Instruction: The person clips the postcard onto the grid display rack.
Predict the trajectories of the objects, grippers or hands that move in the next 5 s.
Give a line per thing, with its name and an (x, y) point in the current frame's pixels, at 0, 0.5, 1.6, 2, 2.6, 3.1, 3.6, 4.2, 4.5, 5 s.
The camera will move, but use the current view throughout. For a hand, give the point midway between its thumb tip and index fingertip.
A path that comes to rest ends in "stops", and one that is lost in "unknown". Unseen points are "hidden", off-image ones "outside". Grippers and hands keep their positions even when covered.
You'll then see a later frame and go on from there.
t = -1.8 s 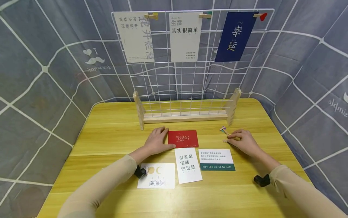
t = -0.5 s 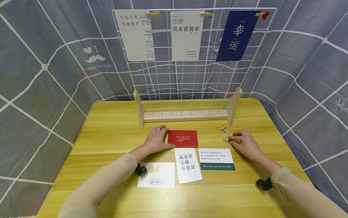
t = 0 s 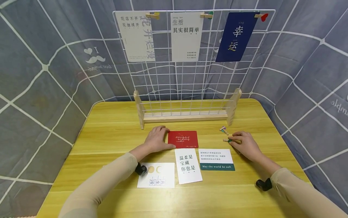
red postcard with script lettering: (183, 139) (182, 140) (181, 139) (180, 137) (177, 134) (177, 133) (174, 130) (166, 128) (161, 125) (152, 111)
wooden clip with dark green heart: (228, 140) (228, 140) (228, 141) (228, 141) (227, 141) (226, 141) (227, 141) (228, 137) (226, 124) (211, 107)
left hand: (170, 138) (169, 138) (169, 139) (167, 137) (164, 132) (164, 133) (161, 130) (151, 125) (145, 121) (134, 109)
right hand: (229, 141) (228, 141) (228, 141) (228, 142) (227, 141) (227, 141) (227, 140) (229, 138) (227, 127) (212, 109)

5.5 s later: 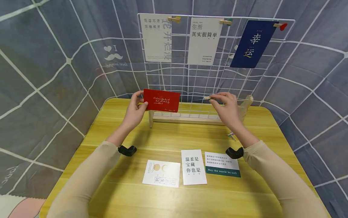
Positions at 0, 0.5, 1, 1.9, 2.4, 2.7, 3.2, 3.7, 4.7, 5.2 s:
red postcard with script lettering: (162, 101) (164, 91) (165, 85) (165, 81) (165, 79) (165, 79) stops
wooden clip with dark green heart: (208, 98) (198, 87) (195, 78) (189, 74) (190, 73) (189, 72) (189, 72) (188, 72) stops
left hand: (143, 97) (146, 89) (146, 81) (146, 77) (147, 76) (147, 75) (146, 74) (147, 74) stops
right hand: (209, 99) (198, 87) (196, 78) (191, 75) (191, 73) (191, 73) (191, 72) (190, 72) (188, 71) (187, 70)

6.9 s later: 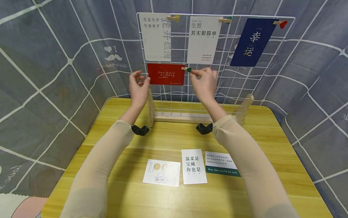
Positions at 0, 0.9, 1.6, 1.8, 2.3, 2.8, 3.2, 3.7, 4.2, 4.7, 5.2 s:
white postcard with large green Chinese characters: (194, 167) (194, 167) (194, 167) (194, 167) (194, 167) (194, 167) (196, 167) (196, 167) (194, 162) (190, 154) (187, 151)
left hand: (142, 74) (159, 100) (173, 116) (177, 121) (185, 137) (191, 157) (192, 162) (193, 165) (191, 161) (186, 153) (184, 151)
right hand: (189, 72) (200, 91) (208, 107) (213, 111) (226, 122) (239, 135) (239, 137) (233, 134) (232, 136) (236, 138) (234, 138)

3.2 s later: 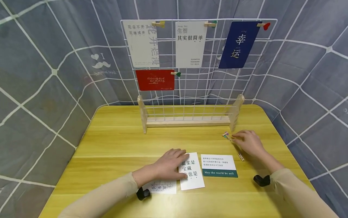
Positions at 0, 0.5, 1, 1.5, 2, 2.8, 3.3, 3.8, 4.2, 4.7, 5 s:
white postcard with large green Chinese characters: (191, 171) (191, 170) (188, 166) (184, 158) (181, 155) hidden hidden hidden hidden (182, 149) (182, 149)
left hand: (187, 166) (188, 169) (186, 164) (180, 157) (178, 155) unknown

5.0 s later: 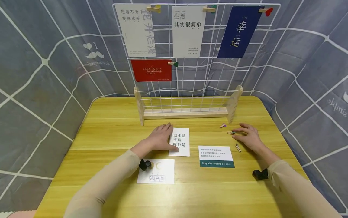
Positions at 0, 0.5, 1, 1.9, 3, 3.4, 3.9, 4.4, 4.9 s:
white postcard with large green Chinese characters: (179, 142) (179, 140) (177, 139) (177, 135) (176, 135) (177, 138) (181, 136) (184, 126) (185, 119)
wooden clip with teal heart: (231, 133) (231, 133) (231, 133) (231, 133) (231, 132) (231, 131) (233, 131) (233, 127) (233, 114)
left hand: (174, 137) (172, 136) (172, 140) (172, 137) (167, 131) (167, 133) (172, 133) (174, 125) (173, 119)
right hand: (232, 134) (232, 134) (233, 134) (233, 133) (233, 133) (234, 133) (235, 133) (234, 128) (235, 115)

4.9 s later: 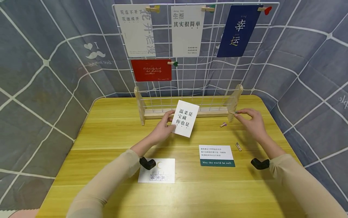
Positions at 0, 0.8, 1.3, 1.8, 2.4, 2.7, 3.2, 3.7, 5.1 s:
white postcard with large green Chinese characters: (185, 119) (189, 105) (191, 94) (193, 85) (196, 80) (196, 79) stops
wooden clip with teal heart: (233, 113) (226, 92) (216, 85) (214, 74) (216, 69) (218, 67) (218, 65) (216, 64) (214, 64)
left hand: (174, 118) (178, 107) (179, 96) (181, 89) (183, 83) (184, 82) stops
right hand: (235, 114) (228, 93) (219, 84) (217, 74) (219, 69) (221, 67) (220, 64) (219, 64) (217, 62)

